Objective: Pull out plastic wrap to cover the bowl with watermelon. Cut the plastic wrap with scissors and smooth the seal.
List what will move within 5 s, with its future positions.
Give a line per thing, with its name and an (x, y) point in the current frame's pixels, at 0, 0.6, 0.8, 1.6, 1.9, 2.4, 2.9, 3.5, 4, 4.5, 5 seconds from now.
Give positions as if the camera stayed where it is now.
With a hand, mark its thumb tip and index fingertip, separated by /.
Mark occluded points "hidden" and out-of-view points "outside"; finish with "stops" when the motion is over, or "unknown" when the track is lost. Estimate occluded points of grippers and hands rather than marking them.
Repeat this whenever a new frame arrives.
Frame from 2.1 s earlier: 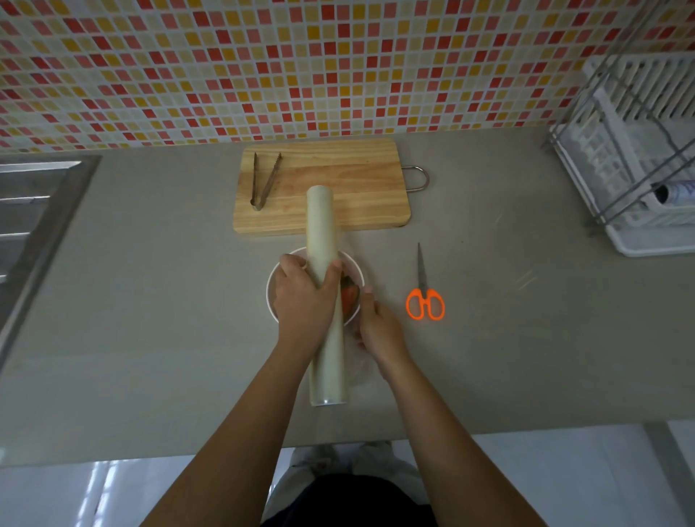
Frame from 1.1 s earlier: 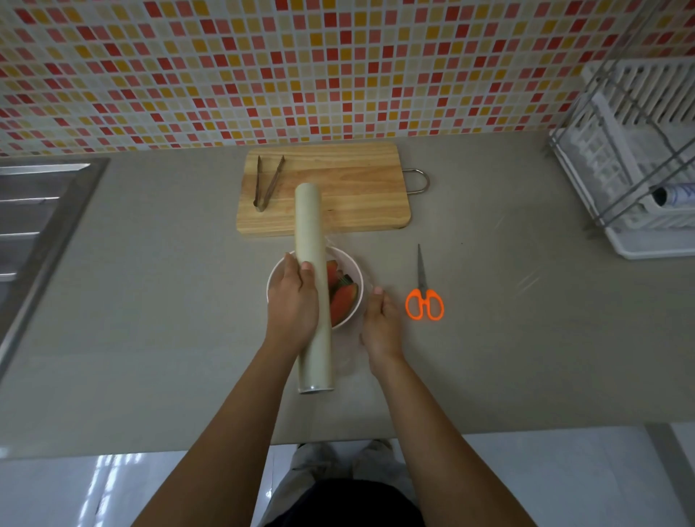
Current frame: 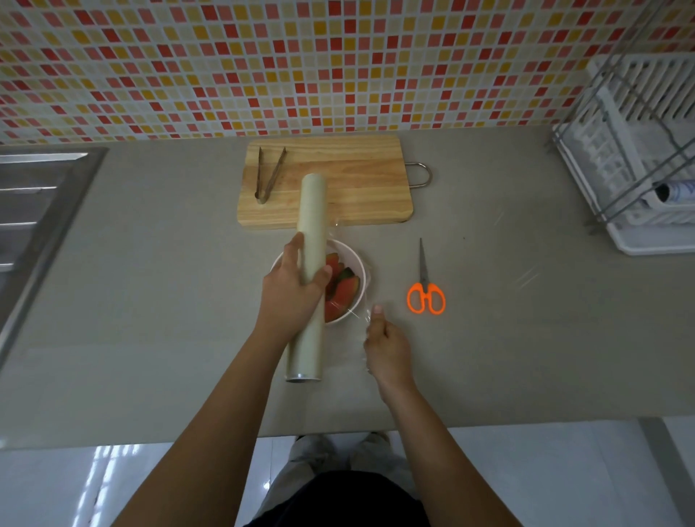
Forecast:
roll of plastic wrap: (309, 277) (310, 281) (309, 281) (278, 287) (276, 286) (253, 293) (259, 287) (263, 265) (272, 266) (265, 267) (271, 265)
white bowl of watermelon: (319, 281) (319, 281) (321, 282) (321, 282) (322, 281) (324, 278) (329, 274) (339, 248) stops
left hand: (326, 264)/(297, 233) (326, 269)/(298, 252) (322, 270)/(293, 252) (276, 264)/(267, 239) (293, 276)/(253, 252) (255, 273)/(258, 290) (266, 287)/(254, 289) (264, 268)/(265, 278) (268, 278)/(269, 300) (259, 279)/(263, 303) (267, 276)/(266, 298)
right hand: (377, 305)/(367, 348) (376, 261)/(365, 255) (367, 262)/(347, 265) (370, 262)/(346, 275) (371, 262)/(347, 273) (377, 258)/(357, 262) (380, 254)/(361, 257) (389, 228)/(369, 232) (386, 226)/(370, 228) (388, 225)/(370, 229) (412, 251)/(410, 255)

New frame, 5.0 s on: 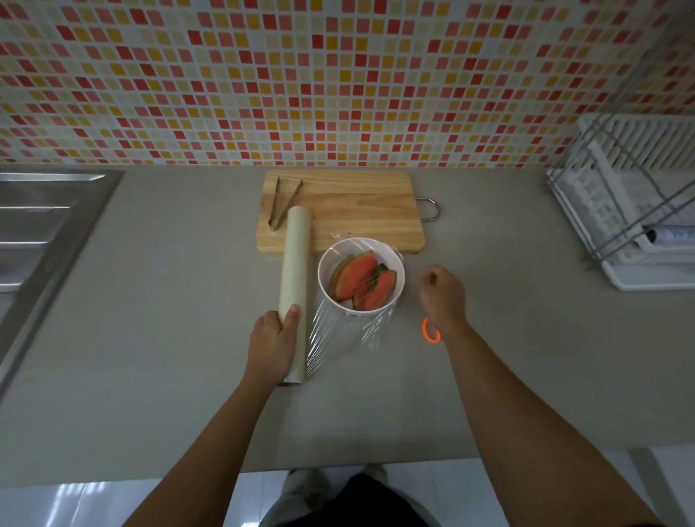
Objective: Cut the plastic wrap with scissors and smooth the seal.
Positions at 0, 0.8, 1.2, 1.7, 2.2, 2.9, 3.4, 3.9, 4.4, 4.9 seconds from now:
orange-handled scissors: (431, 326) (431, 284) (361, 316) (324, 417) (296, 479) (294, 435) (295, 428) (299, 401) (300, 373) (297, 347)
left hand: (291, 303)/(287, 325) (304, 344)/(283, 345) (290, 341)/(285, 353) (290, 338)/(286, 357) (290, 340)/(287, 357) (288, 339)/(284, 360) (282, 337)/(280, 356) (287, 339)/(286, 359) (285, 340)/(285, 356) (283, 347)/(282, 361)
right hand: (430, 283)/(426, 286) (422, 290)/(424, 283) (346, 330)/(358, 320) (315, 418)/(328, 418) (289, 456)/(303, 473) (286, 421)/(298, 429) (284, 418)/(294, 427) (294, 390)/(303, 402) (300, 362)/(306, 373) (297, 334)/(301, 349)

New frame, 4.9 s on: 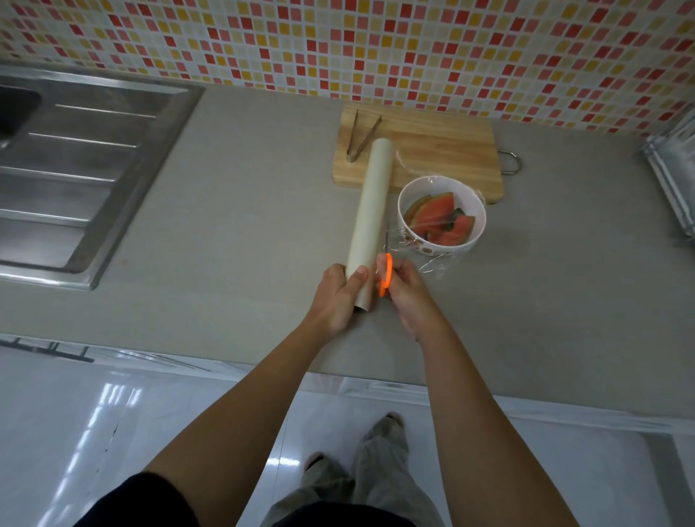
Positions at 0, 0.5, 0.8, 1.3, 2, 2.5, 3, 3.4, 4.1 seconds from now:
roll of plastic wrap: (370, 222) (363, 226) (358, 231) (346, 232) (328, 231) (323, 225) (318, 221) (309, 218) (298, 213)
orange-handled scissors: (387, 259) (382, 245) (377, 235) (375, 221) (365, 227) (359, 207) (361, 193) (362, 195) (353, 191)
left hand: (360, 266)/(355, 281) (347, 272)/(339, 285) (335, 275)/(328, 289) (318, 275)/(309, 288) (296, 269)/(289, 283) (291, 261)/(285, 274) (280, 253)/(276, 268) (267, 250)/(261, 264) (255, 244)/(251, 258)
right hand: (376, 255)/(378, 270) (371, 241)/(376, 262) (366, 229)/(374, 255) (363, 212)/(367, 235) (356, 217)/(358, 242) (349, 198)/(347, 220) (353, 178)/(345, 197) (354, 186)/(356, 209) (344, 174)/(340, 199)

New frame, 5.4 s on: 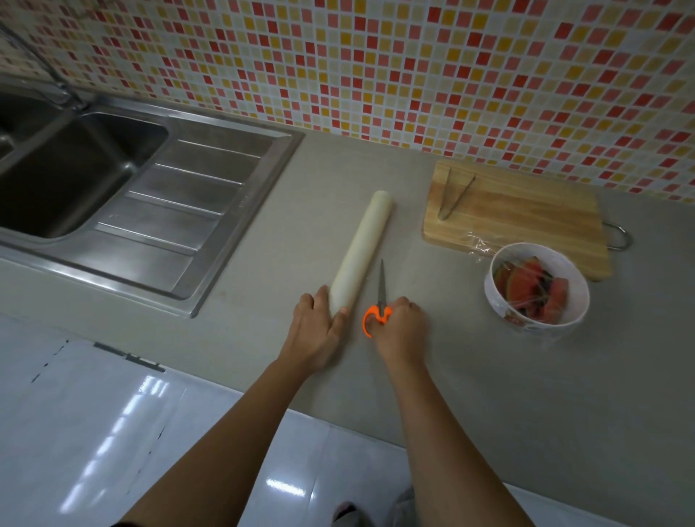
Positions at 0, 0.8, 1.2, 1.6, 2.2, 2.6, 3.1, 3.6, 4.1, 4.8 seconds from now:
white bowl of watermelon: (536, 286) (536, 286) (536, 286) (536, 286) (513, 313) (510, 316) (510, 316) (510, 316) (512, 311) (518, 306)
clear sheet of plastic wrap: (528, 283) (528, 283) (528, 283) (528, 283) (528, 283) (527, 304) (532, 299) (527, 307) (526, 305) (529, 295)
left hand: (343, 307)/(326, 286) (344, 309)/(325, 284) (404, 263)/(388, 239) (474, 256)/(469, 274) (457, 266)/(477, 295) (465, 253)/(467, 276) (486, 241)/(486, 261) (472, 255)/(468, 290) (436, 281)/(443, 301) (507, 255)/(492, 266)
right hand: (379, 310)/(392, 311) (381, 308)/(394, 311) (449, 264)/(456, 253) (616, 262)/(612, 272) (588, 292)/(539, 315) (557, 266)/(535, 291) (566, 275)/(548, 280) (572, 259)/(527, 291) (564, 270)/(532, 273) (569, 259)/(558, 252)

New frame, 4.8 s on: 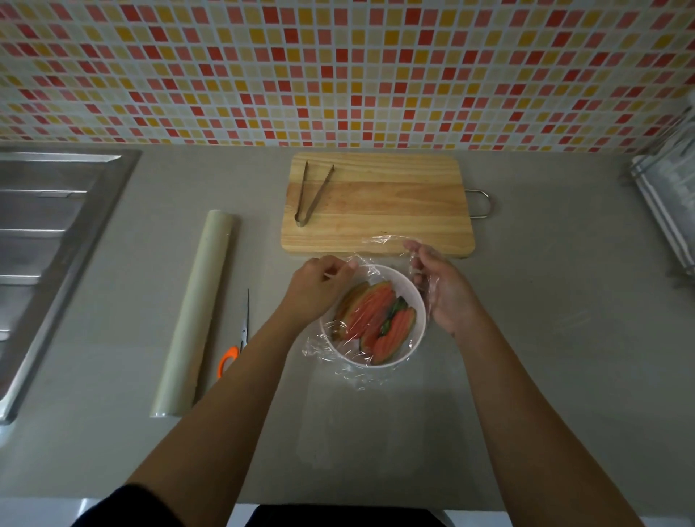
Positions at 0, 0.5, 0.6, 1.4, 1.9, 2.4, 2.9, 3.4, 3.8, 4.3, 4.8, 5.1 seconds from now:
left hand: (354, 262)/(349, 272) (333, 240)/(329, 254) (333, 240)/(333, 261) (323, 269)/(325, 294) (322, 284)/(327, 270) (325, 296)/(340, 283) (320, 299)/(338, 287) (279, 278)/(290, 270) (335, 274)/(343, 261) (318, 271)/(347, 280) (315, 272)/(351, 272) (312, 274)/(347, 280)
right hand: (418, 250)/(401, 248) (419, 240)/(394, 261) (421, 240)/(395, 264) (410, 247)/(385, 267) (396, 273)/(380, 269) (407, 283)/(400, 288) (423, 286)/(419, 288) (482, 255)/(459, 249) (419, 268)/(385, 261) (421, 266)/(390, 292) (403, 245)/(364, 260) (398, 239)/(364, 281)

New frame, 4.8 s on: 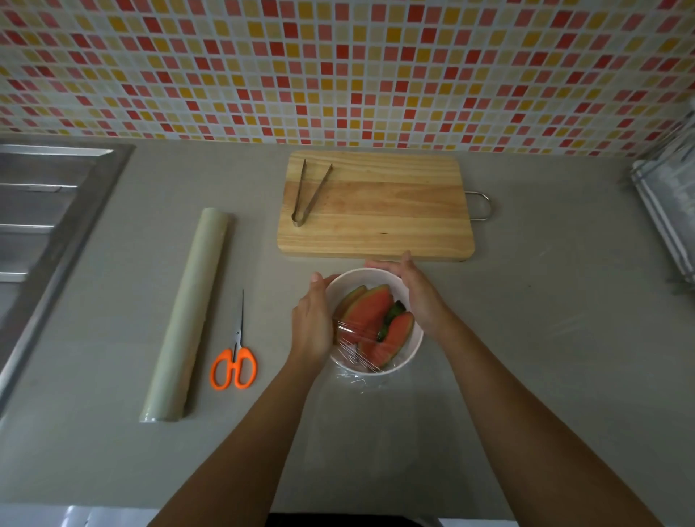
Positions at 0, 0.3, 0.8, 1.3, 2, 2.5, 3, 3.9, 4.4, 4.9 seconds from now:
left hand: (312, 273)/(349, 274) (309, 275)/(345, 282) (309, 273)/(347, 281) (279, 301)/(312, 304) (348, 268)/(346, 300) (323, 256)/(333, 287) (321, 258)/(331, 286) (337, 285)/(330, 279) (344, 300)/(353, 297) (328, 305)/(336, 296)
right hand: (403, 247)/(362, 262) (397, 241)/(362, 283) (398, 240)/(389, 302) (415, 248)/(378, 270) (409, 274)/(382, 283) (415, 280)/(390, 302) (412, 281)/(391, 304) stops

